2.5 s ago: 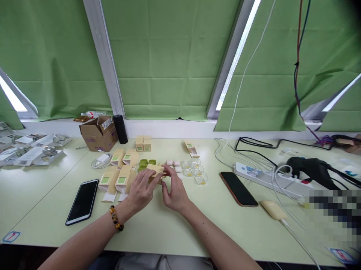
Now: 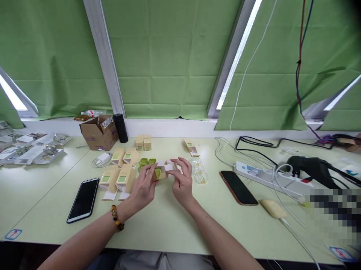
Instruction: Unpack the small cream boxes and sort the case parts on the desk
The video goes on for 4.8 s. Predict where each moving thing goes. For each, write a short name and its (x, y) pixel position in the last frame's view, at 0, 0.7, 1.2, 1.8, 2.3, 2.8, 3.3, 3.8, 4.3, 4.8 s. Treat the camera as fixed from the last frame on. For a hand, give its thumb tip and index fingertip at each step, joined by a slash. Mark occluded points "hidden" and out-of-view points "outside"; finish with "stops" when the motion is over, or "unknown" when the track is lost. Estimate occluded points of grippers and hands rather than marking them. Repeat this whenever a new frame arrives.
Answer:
small cream box with green label: (159, 173) (157, 170) (159, 170) (147, 161) (149, 158) (149, 160) (159, 169) (163, 164) stops
clear plastic case cover: hidden hidden hidden (166, 173) (162, 189) stops
green case shell: hidden hidden hidden (169, 172) (162, 185) stops
left hand: (154, 180)/(156, 163) (150, 177)/(158, 164) (151, 179)/(165, 172) (144, 169)/(144, 155) (142, 163)/(143, 157) (146, 165)/(148, 159) (150, 168)/(152, 161) (155, 178)/(150, 162) (155, 177)/(151, 162) (155, 180)/(152, 164)
right hand: (177, 173)/(164, 175) (171, 175)/(165, 174) (165, 172)/(164, 176) (173, 167)/(176, 172) (165, 183)/(165, 183) (163, 179)/(163, 177) (163, 175)/(160, 171) (166, 171)/(164, 167) (163, 171)/(163, 167) (163, 171)/(163, 168)

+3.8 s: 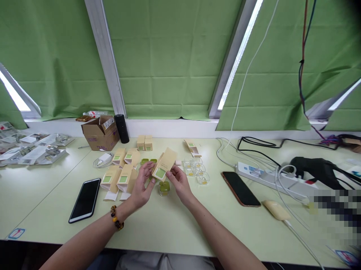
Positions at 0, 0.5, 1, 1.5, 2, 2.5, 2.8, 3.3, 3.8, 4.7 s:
small cream box with green label: (164, 164) (163, 164) (162, 166) (163, 164) (163, 166) (165, 169) (166, 171) (163, 171) (165, 184) (162, 163)
left hand: (156, 178)/(152, 163) (156, 178)/(152, 163) (156, 181)/(153, 164) (160, 179)/(156, 165) (157, 175)/(156, 167) (157, 177)/(157, 169) (155, 176)/(157, 171) (157, 176)/(157, 174) (155, 180)/(154, 182) (157, 171)/(156, 176)
right hand: (167, 171)/(165, 167) (164, 171)/(164, 168) (164, 172)/(164, 168) (166, 169)/(165, 168) (167, 170)/(163, 168) (169, 167)/(165, 168) (170, 166)/(168, 167) (167, 173)/(165, 171) (172, 173)/(172, 167) (169, 169)/(167, 174)

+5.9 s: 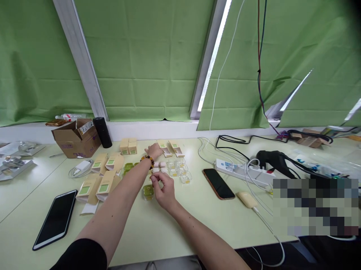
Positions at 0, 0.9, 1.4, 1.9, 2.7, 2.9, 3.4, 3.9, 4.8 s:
clear plastic case cover: (148, 194) (148, 194) (148, 194) (148, 195) (145, 182) (148, 183) (151, 180) (145, 178) (147, 184)
green case shell: (148, 191) (148, 191) (148, 191) (148, 192) (144, 178) (147, 178) (151, 176) (145, 174) (148, 180)
left hand: (165, 149)/(162, 147) (167, 147)/(163, 145) (149, 153)/(154, 147) (144, 199)/(158, 189) (141, 181)/(148, 169) (145, 183)/(148, 170) (146, 185)/(146, 171) (147, 182)/(141, 169) (144, 193)/(140, 181)
right hand: (153, 177)/(151, 183) (157, 175)/(154, 179) (165, 168)/(162, 173) (171, 163)/(168, 167) (151, 188)/(152, 171) (151, 187)/(149, 173) (153, 183)/(155, 172) (151, 185)/(153, 170) (155, 184)/(151, 175)

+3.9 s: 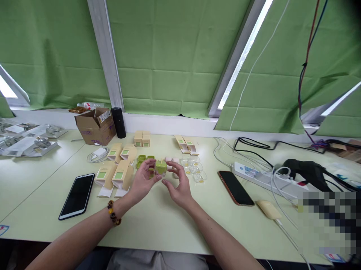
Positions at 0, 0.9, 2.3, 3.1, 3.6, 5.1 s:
clear plastic case cover: (160, 171) (164, 177) (158, 178) (154, 173) (149, 166) (160, 153)
green case shell: (161, 167) (165, 173) (160, 175) (172, 171) (175, 170) (158, 200)
pale pink inner case: hidden hidden hidden (167, 170) (170, 170) (155, 205)
left hand: (162, 175)/(155, 161) (158, 185)/(157, 173) (156, 179)/(160, 170) (156, 177)/(158, 166) (154, 171)/(150, 160) (156, 149)/(157, 158)
right hand: (165, 179)/(169, 164) (172, 178)/(167, 168) (165, 174)/(168, 174) (177, 165)/(177, 170) (179, 164)/(179, 169) (155, 191)/(158, 190)

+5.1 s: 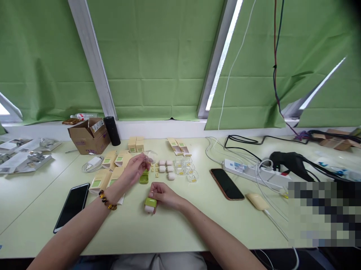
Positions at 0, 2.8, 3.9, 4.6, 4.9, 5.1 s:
clear plastic case cover: (150, 157) (184, 178) (180, 179) stops
green case shell: (151, 202) (151, 208) (154, 192) (164, 173) (154, 171) (152, 176)
pale pink inner case: (149, 208) (149, 214) (152, 198) (160, 176) (152, 173) (153, 174)
left hand: (147, 154)/(148, 162) (188, 180)/(181, 175) (153, 169)/(162, 164) (162, 182)/(162, 169) (157, 177)/(151, 167) (158, 180)/(152, 170)
right hand: (148, 195)/(152, 194) (148, 201)/(152, 198) (154, 184)/(157, 186) (163, 170)/(161, 174) (159, 177)/(162, 167) (157, 181)/(158, 168)

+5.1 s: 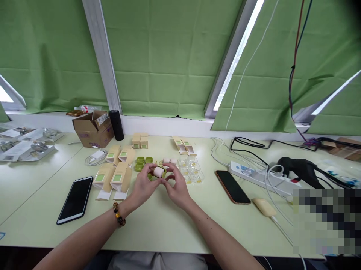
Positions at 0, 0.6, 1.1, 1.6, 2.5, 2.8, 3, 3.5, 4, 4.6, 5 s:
green case shell: (157, 173) (163, 173) (159, 171) (164, 170) (158, 175) (157, 175) (157, 175) (160, 173) (161, 172) (149, 162) (150, 162)
pale pink inner case: (159, 172) (164, 171) (163, 171) (168, 170) (162, 176) (162, 176) (161, 176) (165, 172) (168, 170) (168, 172) (167, 174)
left hand: (163, 178)/(157, 167) (161, 176)/(160, 165) (158, 176)/(159, 165) (158, 174)/(156, 161) (158, 175)/(161, 169) (157, 175)/(162, 171) (157, 174)/(160, 175) (162, 179)/(164, 167) (160, 175)/(159, 166) (151, 166)/(147, 157) (151, 166)/(148, 157)
right hand: (162, 179)/(164, 166) (163, 177)/(164, 165) (165, 177)/(163, 165) (167, 172)/(166, 166) (162, 180)/(159, 169) (163, 179)/(159, 169) (162, 178)/(159, 170) (166, 176)/(163, 167) (172, 170)/(169, 165) (169, 175)/(166, 169) (169, 176)/(166, 171)

